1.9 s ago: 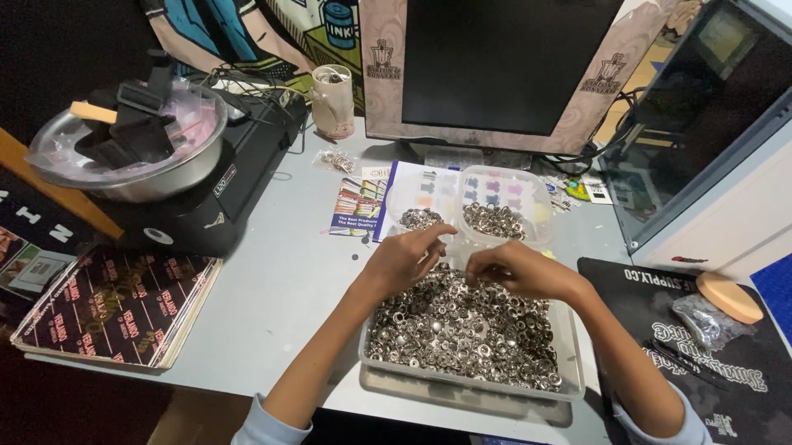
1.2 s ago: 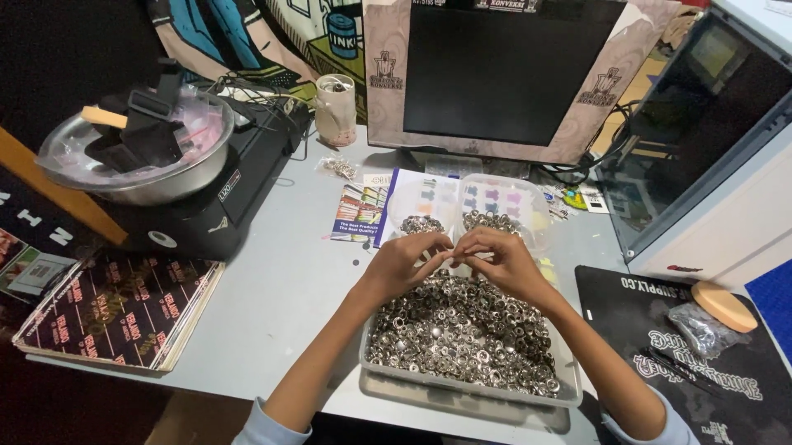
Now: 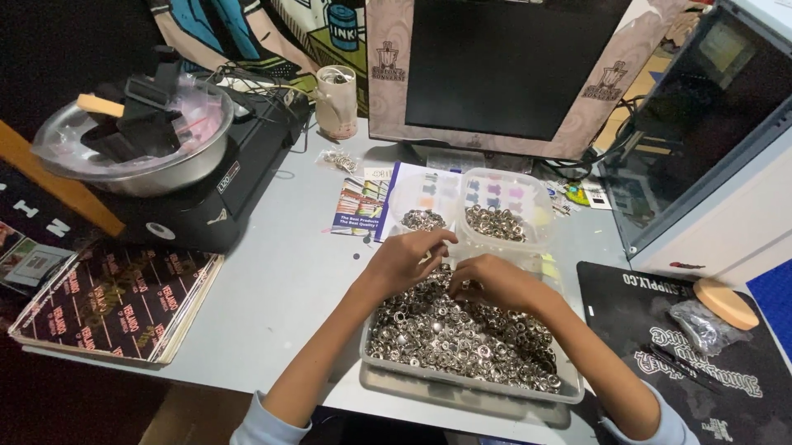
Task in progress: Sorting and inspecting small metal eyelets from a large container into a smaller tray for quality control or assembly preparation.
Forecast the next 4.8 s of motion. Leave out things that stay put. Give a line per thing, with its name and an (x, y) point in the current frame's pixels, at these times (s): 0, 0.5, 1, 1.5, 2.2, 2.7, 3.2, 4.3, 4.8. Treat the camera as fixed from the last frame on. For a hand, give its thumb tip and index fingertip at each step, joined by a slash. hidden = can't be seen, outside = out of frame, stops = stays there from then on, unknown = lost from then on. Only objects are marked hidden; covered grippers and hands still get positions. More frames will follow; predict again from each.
small silver eyelet: hidden (454, 305) (454, 256) (440, 234) hidden hidden hidden hidden hidden
small silver eyelet: hidden hidden hidden hidden (452, 311) (455, 251) (452, 249) hidden hidden
left hand: (439, 257)/(453, 243) (441, 257)/(452, 245) (456, 262)/(457, 251) (438, 241)/(443, 234) (431, 230)/(438, 217) (458, 258)/(461, 247) (447, 253)/(453, 246) (418, 222)/(433, 201) (428, 226)/(433, 202)
right hand: (462, 299)/(447, 294) (458, 308)/(448, 294) (456, 267)/(454, 264) (455, 272)/(451, 267) (455, 314)/(447, 304) (453, 265)/(453, 258) (457, 258)/(452, 253) (463, 317)/(448, 296) (452, 310)/(436, 295)

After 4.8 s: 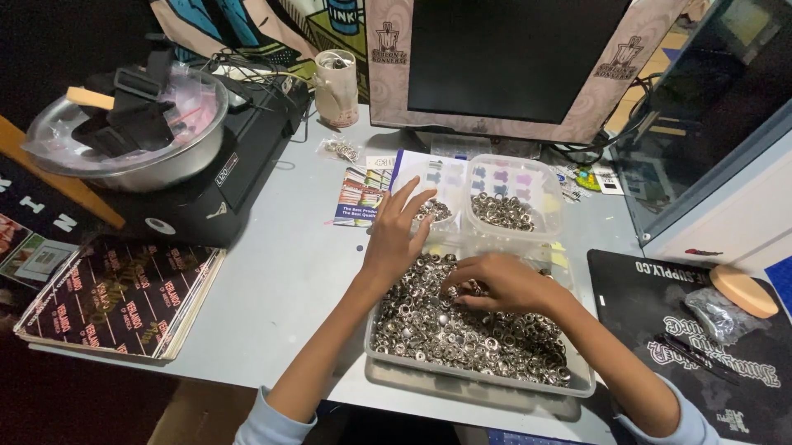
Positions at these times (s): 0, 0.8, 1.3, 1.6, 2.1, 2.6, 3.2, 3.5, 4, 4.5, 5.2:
small silver eyelet: hidden hidden (454, 285) (463, 246) (460, 244) (453, 235) hidden hidden hidden hidden hidden
small silver eyelet: hidden hidden hidden hidden hidden hidden hidden hidden hidden (456, 280) (464, 248)
left hand: (432, 217)/(437, 192) (433, 219)/(436, 196) (442, 224)/(447, 209) (465, 253)/(469, 230) (459, 252)/(469, 228) (449, 240)/(457, 233) (431, 217)/(437, 196) (435, 225)/(438, 192) (433, 223)/(440, 198) (445, 225)/(451, 211) (461, 250)/(467, 243)
right hand: (458, 302)/(441, 287) (469, 302)/(453, 298) (465, 290)/(452, 283) (465, 251)/(460, 246) (468, 246)/(462, 241) (467, 247)/(462, 241) (467, 289)/(455, 281) (460, 305)/(452, 289) (473, 313)/(470, 308) (456, 280)/(453, 275) (470, 255)/(468, 251)

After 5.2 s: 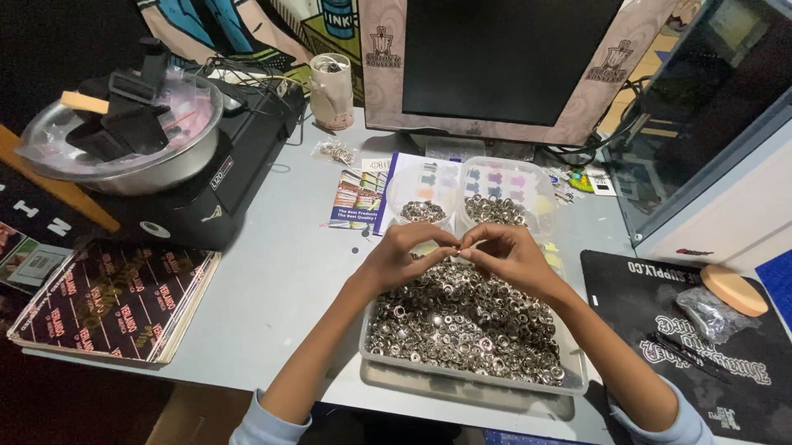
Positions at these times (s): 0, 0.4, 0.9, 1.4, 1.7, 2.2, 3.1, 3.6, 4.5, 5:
small silver eyelet: (458, 250) (458, 256) (456, 259) (454, 250) (436, 224) hidden hidden hidden hidden hidden
small silver eyelet: hidden hidden hidden hidden hidden hidden hidden hidden (458, 249) (423, 213)
left hand: (455, 252)/(461, 244) (455, 260)/(461, 252) (453, 259)/(456, 255) (452, 252)/(451, 250) (436, 230)/(430, 228) (427, 217)/(436, 202) (435, 224)/(435, 217) (416, 211)/(410, 208) (454, 256)/(458, 246) (422, 216)/(425, 207)
right hand: (464, 257)/(462, 252) (463, 256)/(461, 253) (457, 271)/(456, 256) (466, 252)/(459, 243) (467, 245)/(463, 237) (465, 249)/(464, 236) (464, 275)/(454, 260) (480, 297)/(472, 291) (463, 256)/(457, 248) (450, 325)/(426, 305)

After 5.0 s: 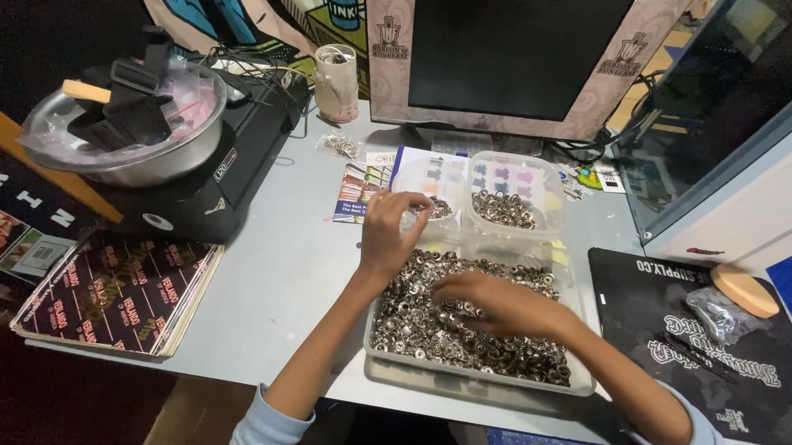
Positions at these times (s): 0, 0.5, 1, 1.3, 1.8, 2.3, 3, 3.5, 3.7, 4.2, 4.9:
small silver eyelet: hidden hidden hidden hidden (453, 291) (460, 244) (439, 220) hidden hidden hidden hidden
small silver eyelet: hidden hidden hidden hidden hidden hidden hidden hidden (456, 317) (464, 248) (437, 210)
left hand: (428, 211)/(431, 202) (436, 214)/(432, 189) (438, 216)/(438, 206) (439, 218)/(440, 210) (442, 219)/(445, 213) (456, 244)/(460, 240) (438, 222)/(444, 213) (433, 217)/(446, 206) (441, 226)/(454, 219) (461, 252)/(468, 241) (436, 215)/(439, 205)
right hand: (456, 322)/(431, 301) (461, 351)/(440, 340) (499, 286)/(489, 283) (478, 304)/(464, 298) (456, 293)/(449, 287) (467, 256)/(464, 245) (461, 301)/(456, 294) (466, 323)/(453, 317) (468, 322)/(455, 315) (466, 260)/(465, 250) (467, 275)/(460, 272)

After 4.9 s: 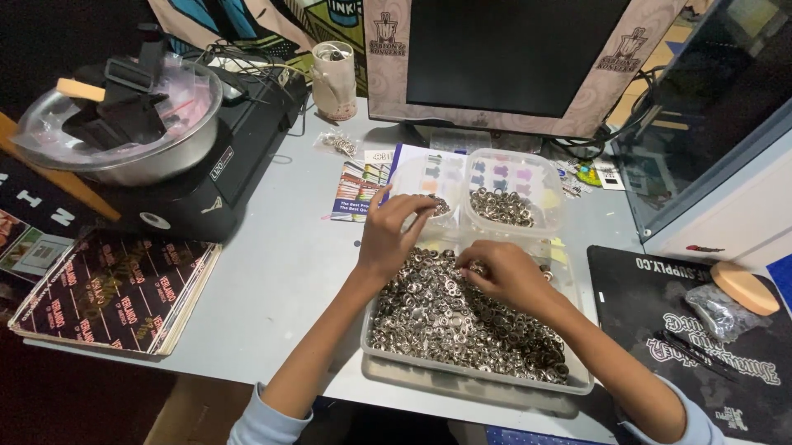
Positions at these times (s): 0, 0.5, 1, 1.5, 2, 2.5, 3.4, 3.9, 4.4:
small silver eyelet: hidden hidden hidden (449, 294) (463, 249) (451, 238) hidden hidden hidden
small silver eyelet: hidden hidden hidden hidden hidden hidden (456, 277) (461, 243) hidden
left hand: (434, 213)/(437, 203) (429, 211)/(435, 187) (431, 213)/(435, 193) (443, 220)/(450, 207) (463, 256)/(464, 243) (451, 238)/(456, 233) (455, 243)/(460, 237) (455, 249)/(460, 239) (425, 210)/(434, 181)
right hand: (465, 274)/(459, 271) (463, 301)/(447, 291) (458, 303)/(451, 288) (454, 294)/(449, 291) (467, 254)/(463, 250) (463, 257)/(456, 242) (463, 281)/(460, 275) (468, 252)/(462, 244) (465, 287)/(450, 279)

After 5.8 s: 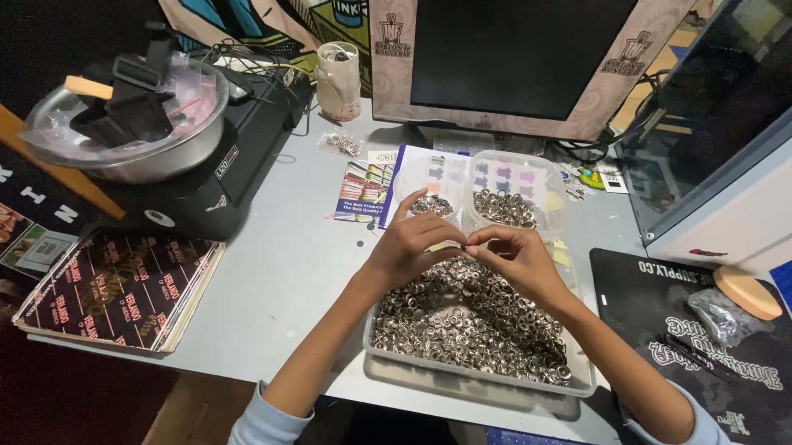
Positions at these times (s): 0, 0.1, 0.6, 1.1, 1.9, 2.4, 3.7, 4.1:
small silver eyelet: (465, 247) (464, 247) (441, 214) hidden hidden hidden hidden hidden
left hand: (464, 251)/(468, 241) (463, 251)/(468, 242) (438, 217)/(438, 213) (432, 211)/(432, 192) (435, 213)/(437, 198) (460, 251)/(465, 241) (460, 259)/(462, 252) (458, 261)/(462, 254)
right hand: (467, 254)/(465, 246) (468, 254)/(466, 246) (484, 264)/(475, 258) (514, 311)/(507, 301) (502, 299)/(491, 286) (488, 273)/(476, 267) (494, 276)/(482, 267) (493, 278)/(478, 271)

